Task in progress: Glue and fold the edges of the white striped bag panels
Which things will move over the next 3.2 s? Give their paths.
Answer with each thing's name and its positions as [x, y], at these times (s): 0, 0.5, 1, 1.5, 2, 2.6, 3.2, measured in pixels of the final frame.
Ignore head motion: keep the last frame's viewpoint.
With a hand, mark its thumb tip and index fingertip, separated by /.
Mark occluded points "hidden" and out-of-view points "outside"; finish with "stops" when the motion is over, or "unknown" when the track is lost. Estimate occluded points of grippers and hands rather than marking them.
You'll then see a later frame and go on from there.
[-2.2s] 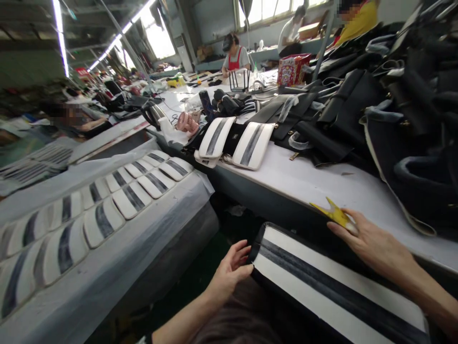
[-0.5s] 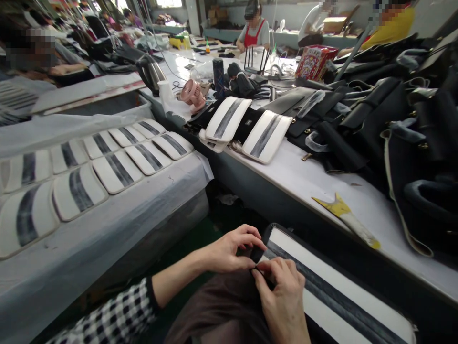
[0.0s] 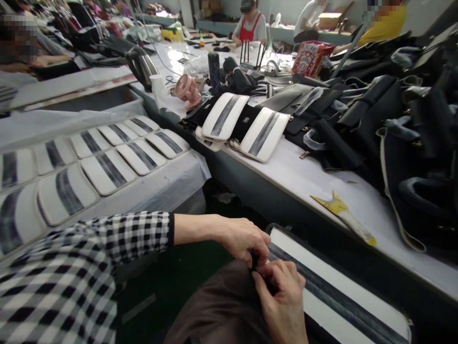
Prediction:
black bag with white striped base: [333, 294] [336, 292] [347, 298] [349, 299] [347, 299] [349, 301] [346, 297]
left hand: [251, 268]/[258, 273] [251, 267]/[257, 271] [253, 266]/[261, 265] [259, 264]/[263, 273] [257, 263]/[260, 265] stops
right hand: [256, 273]/[261, 280] [262, 277]/[260, 278] [266, 278]/[262, 278] [267, 280]/[261, 274] [268, 277]/[261, 275] [272, 277]/[264, 274] [268, 279]/[261, 275]

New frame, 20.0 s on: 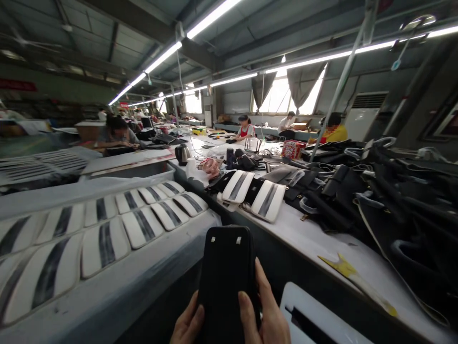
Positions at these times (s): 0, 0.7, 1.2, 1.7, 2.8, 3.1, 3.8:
black bag with white striped base: hidden [231, 328] [237, 321] [246, 313] [263, 321] [260, 317] [253, 324]
black base panel with metal studs: [227, 285] [232, 320] [239, 319] [249, 310] outside outside [253, 330]
left hand: [200, 300]/[207, 286] [213, 296]/[218, 293] [220, 301]/[223, 288] [229, 252]/[246, 255] [266, 289]/[266, 268] [260, 269]/[263, 261] [259, 271]/[264, 260]
right hand: [246, 295]/[257, 264] [254, 286]/[248, 290] [261, 295]/[261, 291] [277, 292]/[282, 277] outside [265, 343]/outside [260, 272]/[256, 271]

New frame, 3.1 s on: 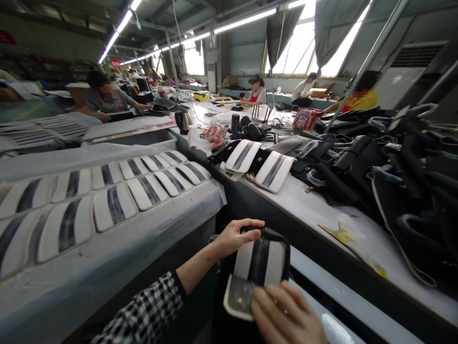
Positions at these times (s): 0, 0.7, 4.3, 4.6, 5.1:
black bag with white striped base: [258, 272] [251, 278] hidden hidden [235, 267]
black base panel with metal studs: [252, 311] [250, 282] [207, 251] [217, 247] [232, 262]
left hand: [261, 232]/[264, 226] [260, 234]/[266, 225] [184, 264]/[183, 240] [198, 253]/[197, 238] [212, 262]/[214, 253]
right hand: [262, 295]/[250, 294] [260, 235]/[256, 234] [220, 247]/[224, 246] [230, 240]/[243, 237] [252, 254]/[256, 266]

